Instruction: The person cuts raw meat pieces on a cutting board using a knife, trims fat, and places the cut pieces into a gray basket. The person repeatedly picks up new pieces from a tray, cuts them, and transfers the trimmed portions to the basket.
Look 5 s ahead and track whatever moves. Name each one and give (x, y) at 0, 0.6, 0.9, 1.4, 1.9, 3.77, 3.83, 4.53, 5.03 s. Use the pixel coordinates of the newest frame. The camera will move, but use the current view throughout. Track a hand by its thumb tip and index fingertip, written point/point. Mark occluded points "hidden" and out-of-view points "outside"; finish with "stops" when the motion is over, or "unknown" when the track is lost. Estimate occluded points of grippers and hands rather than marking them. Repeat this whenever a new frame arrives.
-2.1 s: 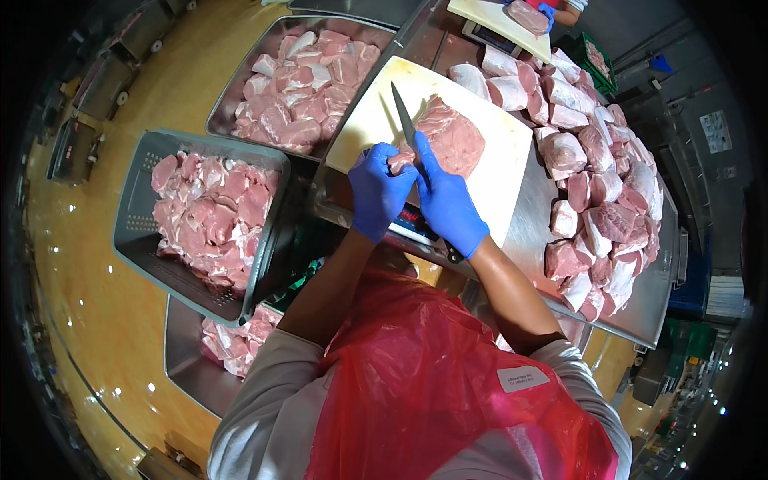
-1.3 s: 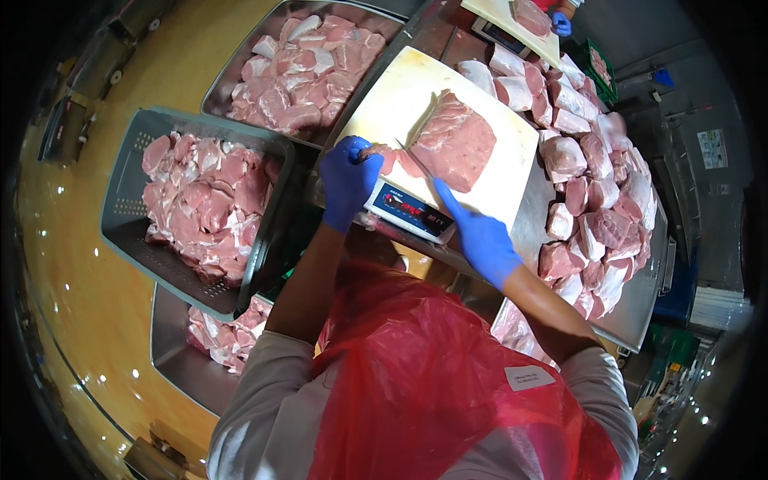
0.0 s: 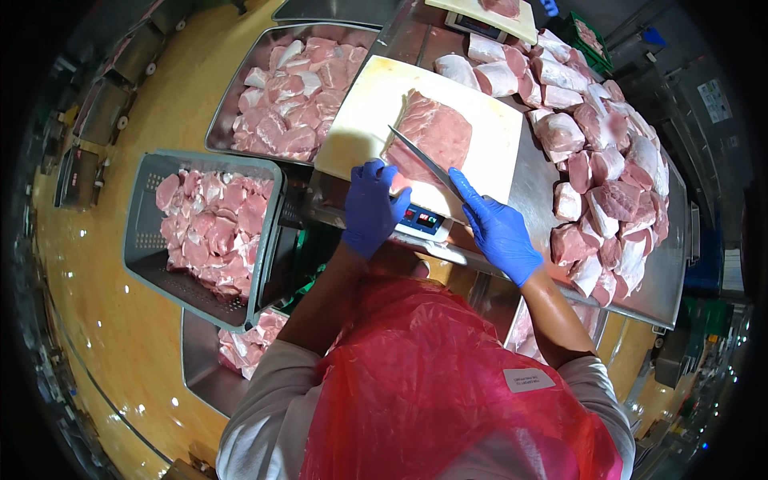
black-handled knife: (454, 191) (475, 178) (503, 184) (486, 154) (424, 144) (418, 181) (425, 191) (488, 154) (442, 174)
thin pork trimming: (395, 180) (218, 225) hidden hidden hidden hidden hidden hidden hidden
thin pork trimming: hidden hidden hidden hidden (404, 164) (389, 168) (383, 167) hidden hidden
left hand: (402, 184)/(395, 176) (208, 218)/(207, 217) (301, 139)/(303, 116) (406, 108)/(403, 105) (410, 167)/(402, 161) (376, 189)/(374, 190) (361, 178)/(360, 179) (399, 125)/(397, 107) (395, 160)/(388, 143)
right hand: (472, 217)/(456, 173) (474, 195)/(476, 177) (498, 179)/(484, 184) (484, 145)/(472, 150) (433, 182)/(428, 130) (437, 221)/(414, 173) (452, 238)/(428, 191) (479, 152)/(510, 127) (447, 210)/(447, 160)

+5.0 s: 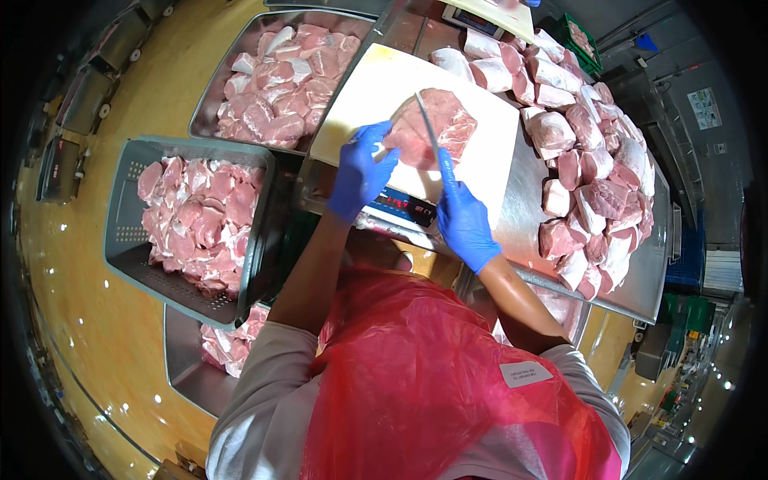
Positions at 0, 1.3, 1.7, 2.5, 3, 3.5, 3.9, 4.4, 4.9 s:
black-handled knife: (440, 164) (407, 159) (487, 218) (499, 203) (432, 166) (496, 205) (427, 178) (509, 213) (462, 144)
small pork scrap: hidden (376, 140) (200, 184) hidden hidden hidden hidden hidden hidden
thin pork trimming: hidden hidden hidden (416, 168) (406, 168) (390, 166) (368, 183) (174, 209) hidden
left hand: (392, 149)/(386, 131) (374, 140)/(369, 147) (206, 181)/(196, 175) (420, 162)/(412, 156) (410, 170)/(401, 177) (374, 173)/(368, 177) (352, 196)/(349, 193) (187, 201)/(184, 201) (428, 93)/(425, 87)
right hand: (443, 201)/(447, 151) (426, 198)/(406, 152) (516, 242)/(486, 213) (523, 228)/(500, 199) (466, 196)/(433, 164) (526, 230)/(497, 200) (457, 215)/(430, 176) (522, 241)/(517, 202) (455, 146)/(486, 116)

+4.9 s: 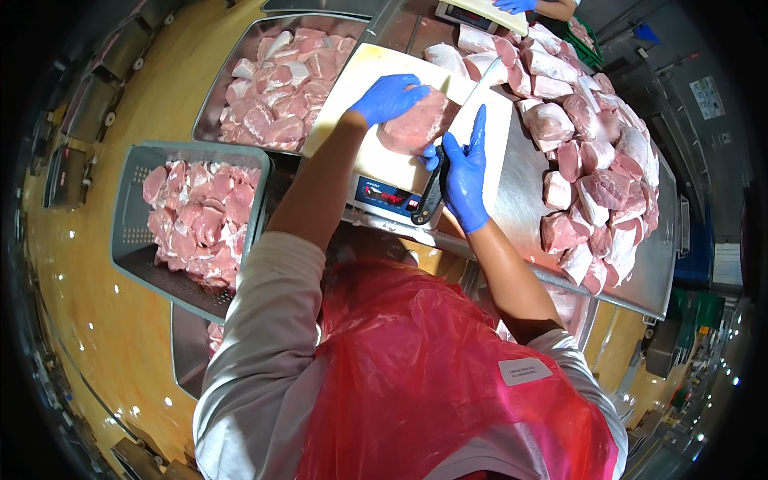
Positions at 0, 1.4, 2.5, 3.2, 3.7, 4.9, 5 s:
black-handled knife: (454, 138) (459, 187) (412, 137) (442, 212) (401, 163) (516, 198) (518, 193)
thick pork trimming: hidden hidden (393, 157) (377, 134) (380, 162) (175, 194) (186, 191)
left hand: (420, 90)/(417, 84) (415, 148)/(398, 145) (394, 173)/(387, 175) (378, 130)/(369, 118) (377, 145)/(369, 146) (175, 190)/(173, 184) (181, 187)/(178, 180)
right hand: (445, 141)/(477, 109) (470, 232)/(466, 175) (417, 180)/(421, 120) (457, 256)/(449, 196) (419, 208)/(410, 155) (510, 212)/(509, 204) (510, 201)/(509, 203)

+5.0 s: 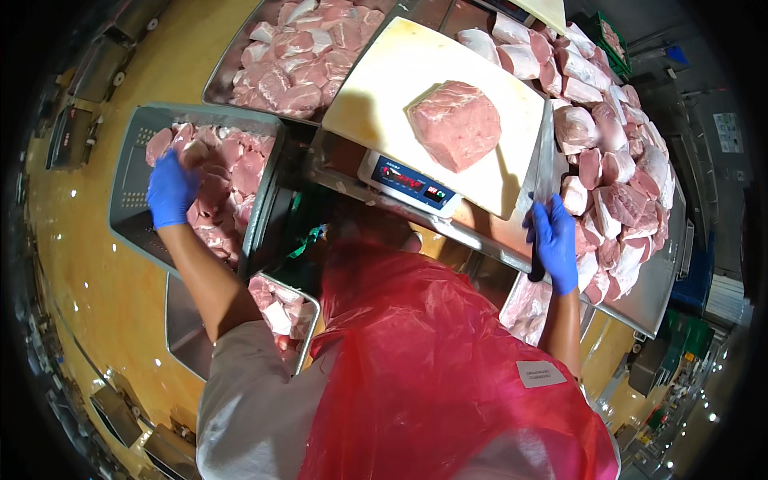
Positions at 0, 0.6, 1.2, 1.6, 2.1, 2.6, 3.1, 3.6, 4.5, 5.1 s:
black-handled knife: (542, 196) (504, 134) (448, 158) (471, 178) (447, 146) (524, 210) (542, 164) (507, 127) (470, 187) (451, 168)
thin pork trimming: hidden hidden (425, 161) (430, 154) (436, 156) (400, 163) hidden hidden hidden hidden
left hand: (187, 149)/(185, 142) (444, 140)/(423, 102) (431, 159)/(423, 158) (427, 164)/(424, 164) (442, 181)/(442, 173) (395, 175)/(392, 173) (354, 54)/(366, 36) (443, 98)/(436, 89) (420, 153)/(418, 151) (431, 158)/(428, 151)
right hand: (534, 202)/(531, 204) (499, 133)/(496, 142) (462, 193)/(453, 145) (495, 208)/(468, 172) (480, 188)/(453, 142) (559, 235)/(531, 207) (533, 165)/(564, 138) (502, 121)/(534, 102) (497, 219)/(474, 176) (473, 203)/(454, 155)

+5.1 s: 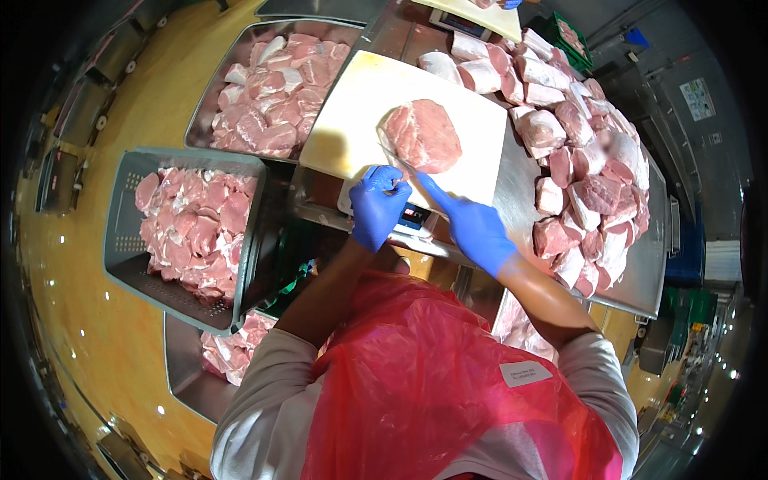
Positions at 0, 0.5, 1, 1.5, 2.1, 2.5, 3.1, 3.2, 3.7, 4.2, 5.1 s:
black-handled knife: (422, 188) (464, 208) (501, 186) (480, 166) (492, 145) (436, 163) (449, 204) (438, 172) (437, 224) (397, 139) (522, 166)
small fatty pork strip: (400, 178) (371, 175) hidden hidden hidden hidden hidden hidden hidden hidden hidden
thin pork trimming: hidden hidden hidden hidden hidden hidden (407, 164) (389, 160) (378, 143) (384, 147) hidden
left hand: (402, 182)/(399, 175) (360, 177)/(358, 179) (261, 136)/(261, 110) (402, 107)/(397, 89) (358, 181)/(353, 173) (402, 153)/(410, 137) (413, 165)/(415, 152) (402, 161)/(400, 149) (366, 153)/(366, 148) (379, 155)/(375, 154) (236, 105)/(239, 92)
right hand: (447, 218)/(423, 176) (497, 235)/(470, 207) (491, 195)/(518, 158) (468, 168)/(499, 137) (486, 155)/(507, 117) (431, 177)/(454, 138) (449, 236)/(462, 186) (436, 206)/(453, 152) (457, 274)/(447, 223) (400, 171)/(403, 125) (519, 161)/(508, 166)

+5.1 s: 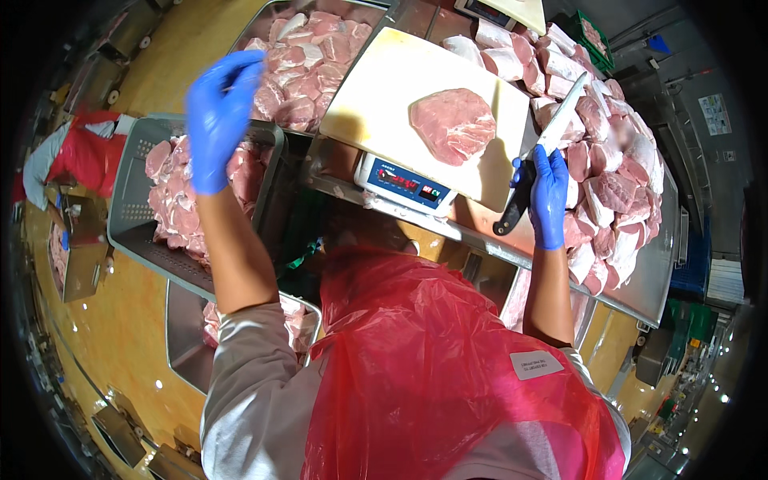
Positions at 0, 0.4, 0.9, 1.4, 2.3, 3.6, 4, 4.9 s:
black-handled knife: (541, 150) (522, 158) (516, 124) (546, 198) (547, 337) (492, 82) (506, 174) (468, 199)
rounded pork loin chunk: (454, 125) (454, 125) (445, 142) (268, 40) hidden hidden hidden hidden
marbled pork loin chunk: (616, 192) (616, 192) (616, 192) (617, 183) (619, 172) (447, 119) stops
left hand: (255, 68)/(258, 56) (402, 87)/(400, 74) (428, 134)/(439, 117) (325, 29)/(323, 19) (609, 177)/(611, 159) (453, 143)/(411, 103) (398, 110)/(394, 95) (386, 147)/(381, 147)
right hand: (539, 145)/(528, 149) (517, 153)/(507, 152) (507, 125)/(493, 114) (542, 203)/(532, 197) (548, 335)/(542, 329) (489, 87)/(473, 89) (498, 174)/(492, 175) (502, 241)/(476, 199)

